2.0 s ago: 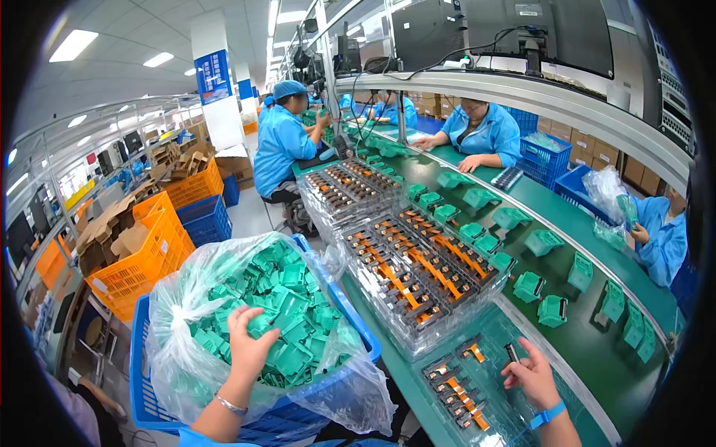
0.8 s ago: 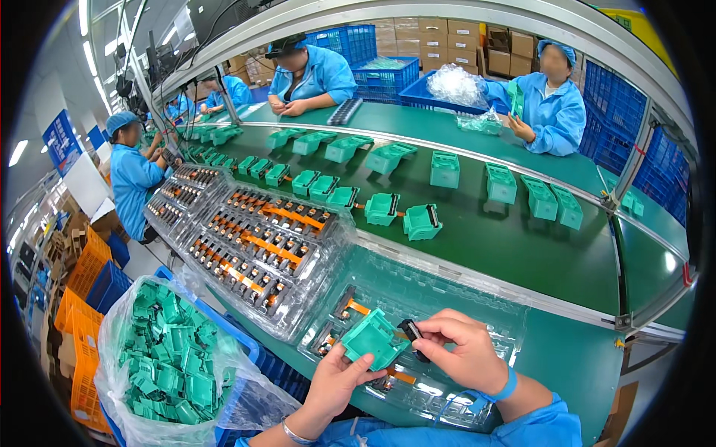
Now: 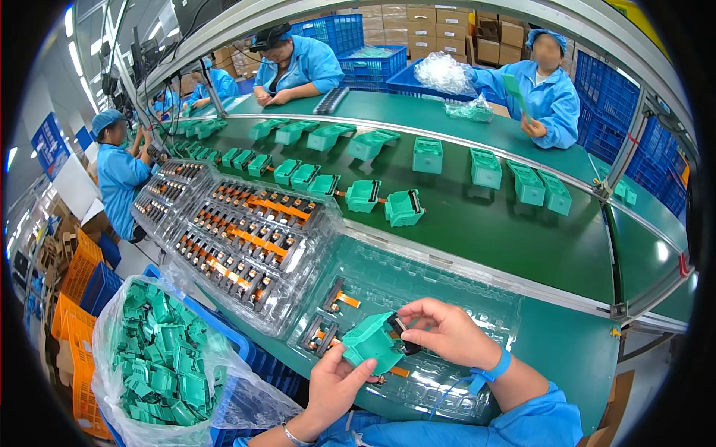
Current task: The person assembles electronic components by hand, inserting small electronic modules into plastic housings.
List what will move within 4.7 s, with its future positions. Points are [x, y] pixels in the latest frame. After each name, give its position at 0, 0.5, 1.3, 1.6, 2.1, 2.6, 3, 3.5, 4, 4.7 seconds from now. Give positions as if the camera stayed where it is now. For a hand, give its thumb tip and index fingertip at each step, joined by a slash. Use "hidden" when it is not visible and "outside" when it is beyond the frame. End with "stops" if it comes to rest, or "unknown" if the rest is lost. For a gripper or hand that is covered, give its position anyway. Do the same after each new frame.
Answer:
green plastic housing: [373, 343] [383, 339] [435, 245] [445, 223] [436, 217] stops
green plastic housing: hidden hidden hidden hidden [169, 370] [285, 374] [314, 352] [391, 334] [391, 328] [396, 337]
black module with orange ribbon cable: [402, 332] [405, 331] [458, 245] [461, 222] [453, 214] stops
black module with orange ribbon cable: [333, 295] [333, 295] [333, 295] [333, 295] [333, 295] [324, 301] [367, 284] [397, 306] [441, 292] [421, 321]
left hand: [372, 362]/[368, 344] [378, 359]/[374, 343] [200, 382]/[188, 361] [209, 404]/[185, 378] [168, 384]/[161, 362] [272, 371]/[288, 345] [309, 359]/[319, 323] [377, 353]/[367, 323] [364, 350]/[355, 321] [382, 362]/[362, 331]
right hand: [404, 333]/[403, 322] [403, 339]/[409, 333] [467, 251]/[469, 240] [464, 220]/[470, 223] [348, 302]/[344, 287] [323, 309]/[320, 295] [387, 285]/[382, 276] [399, 353]/[407, 314] [443, 300]/[439, 289] [423, 330]/[427, 322]

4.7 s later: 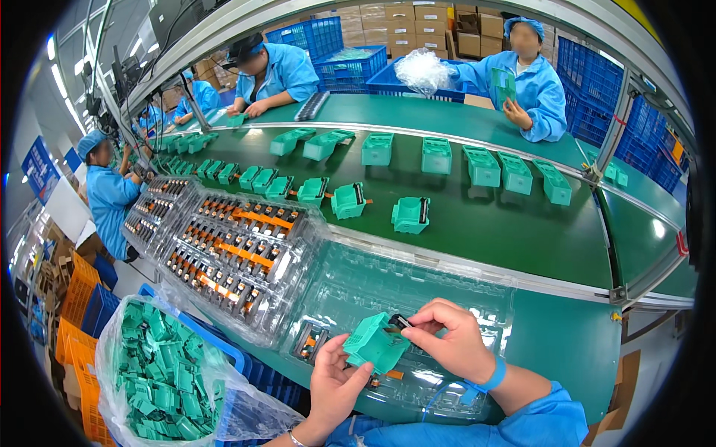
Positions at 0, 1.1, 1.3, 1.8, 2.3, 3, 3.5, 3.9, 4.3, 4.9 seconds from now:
green plastic housing: [376, 343] [377, 353] [370, 349] [414, 281] [437, 226] [414, 229] stops
green plastic housing: hidden hidden hidden hidden hidden hidden [229, 373] [354, 343] [383, 343] [363, 340]
black module with orange ribbon cable: [403, 325] [399, 340] [397, 336] [441, 277] [454, 223] [430, 227] stops
black module with orange ribbon cable: [373, 370] [373, 370] [373, 370] [373, 370] [373, 370] [373, 370] [379, 369] [406, 360] [406, 343] [424, 345]
left hand: [372, 366]/[349, 336] [373, 375]/[356, 341] [373, 373]/[350, 337] [215, 410]/[188, 392] [213, 436]/[203, 422] [189, 435]/[187, 421] [203, 378]/[210, 353] [324, 352]/[342, 342] [393, 385]/[387, 346] [344, 353]/[348, 330]
right hand: [409, 333]/[413, 325] [401, 346]/[403, 337] [402, 346]/[403, 334] [453, 272]/[455, 265] [456, 219]/[460, 222] [376, 397]/[366, 374] [386, 384]/[395, 372] [410, 364]/[405, 353] [410, 354]/[404, 341] [429, 346]/[429, 335]

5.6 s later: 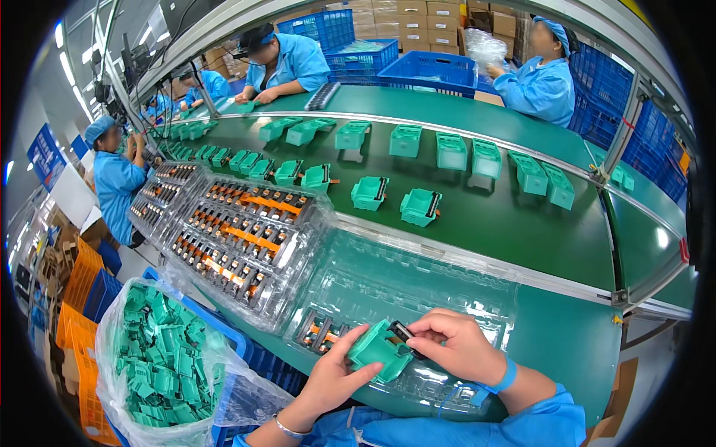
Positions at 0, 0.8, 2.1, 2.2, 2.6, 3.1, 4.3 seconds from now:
green plastic housing: [379, 351] [391, 352] [416, 210] stops
green plastic housing: hidden hidden [184, 348] [170, 347] [207, 381] [346, 356] [375, 358]
black module with orange ribbon cable: [405, 336] [412, 342] [431, 210] stops
black module with orange ribbon cable: [354, 350] [354, 350] [354, 350] [354, 350] [354, 350] [415, 305] [398, 346]
left hand: [380, 366]/[369, 329] [386, 368]/[376, 329] [181, 365]/[168, 344] [161, 359]/[150, 343] [190, 372]/[184, 346] [343, 372]/[332, 333] [372, 377]/[357, 340]
right hand: [413, 344]/[410, 332] [411, 346]/[414, 339] [435, 243]/[435, 234] [396, 303]/[391, 298] [350, 377]/[354, 359] [419, 313]/[410, 302] [398, 350]/[399, 338]

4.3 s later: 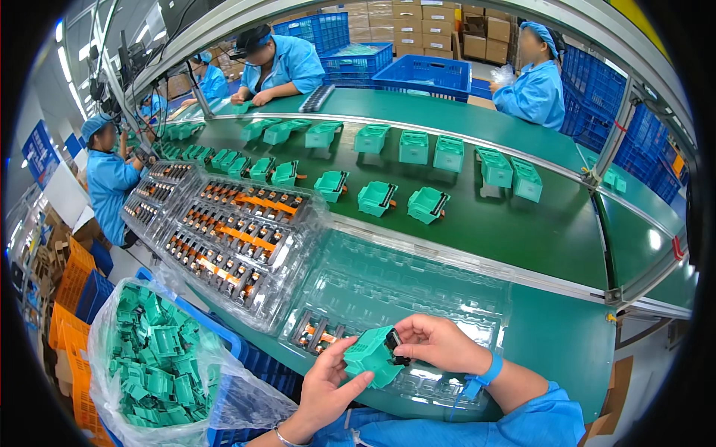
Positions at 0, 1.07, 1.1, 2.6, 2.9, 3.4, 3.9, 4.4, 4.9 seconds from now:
green plastic housing: [374, 356] [466, 219] [464, 218] [424, 212] stops
green plastic housing: hidden hidden hidden [221, 418] [291, 403] [343, 400] [354, 405] [360, 392] [364, 363]
black module with orange ribbon cable: [396, 345] [484, 216] [480, 215] [440, 211] stops
black module with orange ribbon cable: [325, 347] [325, 347] [325, 347] [339, 338] [387, 348] [382, 395] [387, 400] [387, 375] [392, 351]
left hand: [371, 376]/[355, 339] [167, 387]/[159, 376] [165, 390]/[156, 378] [245, 407]/[254, 382] [313, 396]/[311, 363] [352, 394]/[321, 354] [352, 398]/[322, 359] [350, 379]/[329, 345] [356, 368]/[339, 331]
right hand: [396, 349]/[397, 338] [480, 214]/[483, 219] [478, 212]/[481, 217] [354, 333]/[364, 324] [408, 325]/[398, 313] [396, 373]/[391, 359] [391, 379]/[392, 366] [389, 363]/[389, 353] [395, 354]/[398, 340]

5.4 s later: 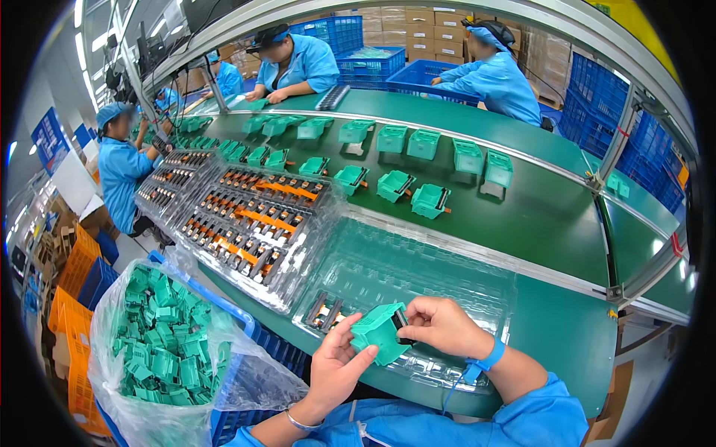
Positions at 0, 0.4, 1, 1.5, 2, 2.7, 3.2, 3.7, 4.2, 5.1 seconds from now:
green plastic housing: [380, 333] [465, 213] [451, 205] [420, 198] stops
green plastic housing: hidden hidden hidden [179, 328] [278, 348] [366, 315] [378, 320] [388, 323] [480, 217] [464, 203]
black module with orange ribbon cable: [402, 324] [484, 214] [466, 207] [433, 198] stops
black module with orange ribbon cable: [331, 316] [331, 316] [331, 316] [331, 316] [340, 318] [416, 301] [405, 307] [408, 317] [499, 219] [478, 205]
left hand: [375, 350]/[360, 317] [300, 392]/[290, 365] [214, 346]/[209, 331] [168, 329]/[163, 316] [266, 366]/[281, 344] [367, 341]/[355, 324] [379, 349]/[369, 333] [384, 350]/[377, 332] [346, 371]/[340, 344] [195, 358]/[190, 335]
right hand: [401, 335]/[407, 326] [485, 219]/[489, 220] [465, 204]/[467, 208] [334, 345]/[324, 322] [337, 330]/[342, 322] [422, 315]/[423, 304] [408, 319]/[415, 311] [407, 325]/[410, 318] [496, 223]/[502, 222] [357, 346]/[345, 321]

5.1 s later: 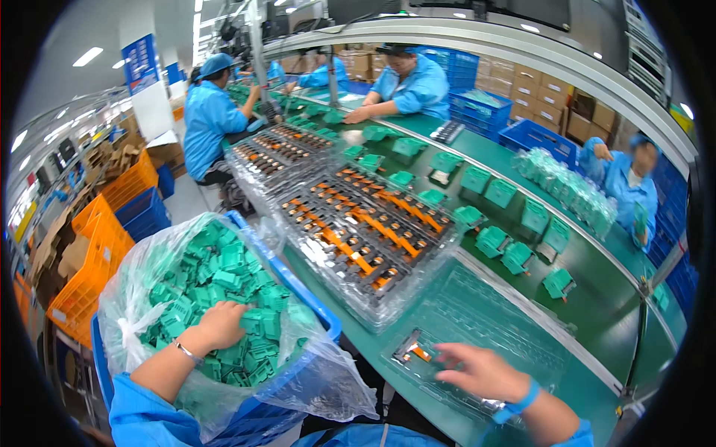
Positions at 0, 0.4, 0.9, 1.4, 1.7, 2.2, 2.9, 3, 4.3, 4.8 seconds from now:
green plastic housing: hidden hidden hidden hidden [247, 307] [252, 322] [480, 376] [475, 370] [490, 362] [497, 372]
black module with orange ribbon cable: [407, 345] [407, 345] [408, 341] [408, 338] [421, 338] [434, 346] [558, 335] [562, 345] [529, 352] [516, 368]
left hand: [244, 331]/[249, 307] [257, 341]/[258, 307] [253, 337]/[261, 309] [245, 340]/[254, 307] [244, 316]/[242, 297] [230, 316]/[243, 294] [478, 398]/[483, 370] [483, 379]/[485, 366] [485, 380]/[481, 358] [490, 388]/[492, 364]
right hand: [442, 378]/[437, 352] [398, 361]/[401, 340] [400, 353]/[406, 338] [399, 358]/[402, 346] [425, 346]/[415, 336] [435, 358]/[435, 344] [555, 342]/[544, 341] [562, 353]/[555, 347] [529, 367]/[534, 363] [515, 374]/[516, 372]

